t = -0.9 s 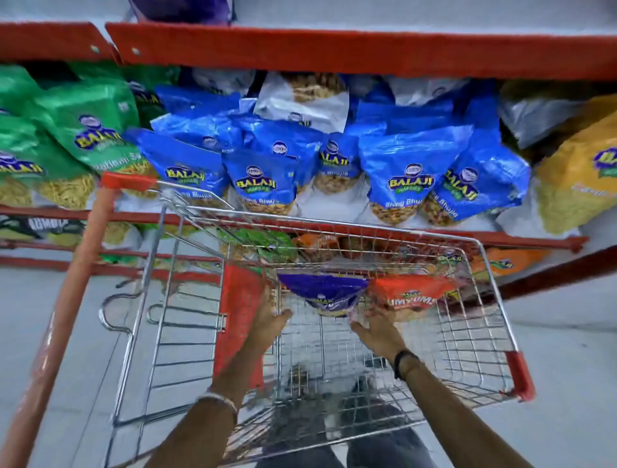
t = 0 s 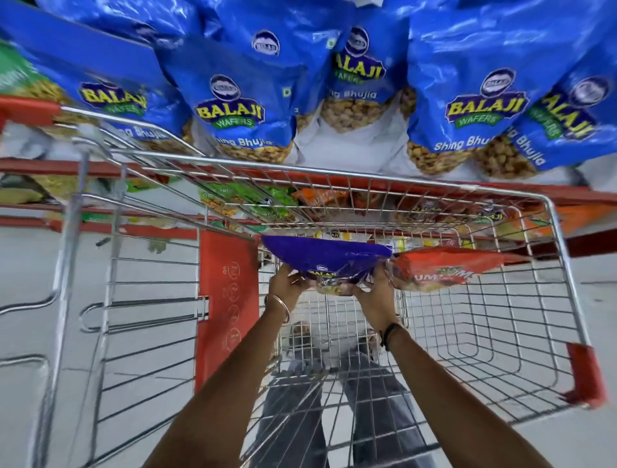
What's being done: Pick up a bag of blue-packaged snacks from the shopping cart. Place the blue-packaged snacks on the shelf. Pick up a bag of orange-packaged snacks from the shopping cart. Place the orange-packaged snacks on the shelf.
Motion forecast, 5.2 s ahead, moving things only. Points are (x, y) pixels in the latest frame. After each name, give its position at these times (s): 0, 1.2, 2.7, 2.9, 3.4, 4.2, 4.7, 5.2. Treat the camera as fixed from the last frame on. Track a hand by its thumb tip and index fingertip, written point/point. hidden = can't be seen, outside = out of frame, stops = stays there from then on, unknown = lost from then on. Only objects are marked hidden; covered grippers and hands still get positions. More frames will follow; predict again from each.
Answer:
orange Numyums snack bag: (443, 268) (443, 268) (443, 268) (443, 268) (443, 268) (441, 262) outside hidden

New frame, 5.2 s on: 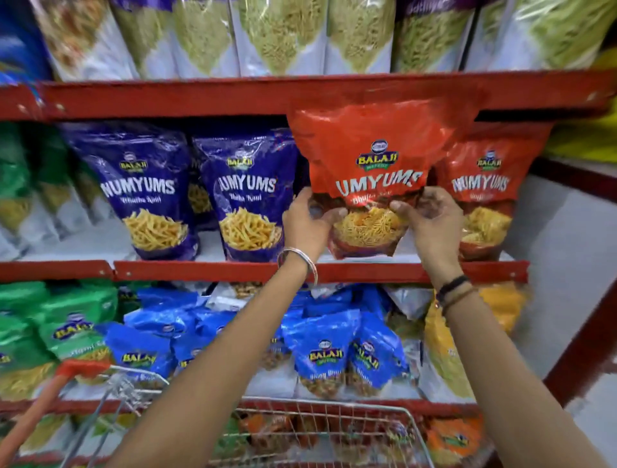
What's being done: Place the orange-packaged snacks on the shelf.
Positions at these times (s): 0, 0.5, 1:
orange Numyums snack bag: (376, 176) (361, 178) (361, 176)
left hand: (349, 210)/(330, 198) (346, 193)/(329, 188) (327, 188)/(332, 183)
right hand: (390, 198)/(409, 196) (373, 197)/(383, 192) (402, 188)/(376, 205)

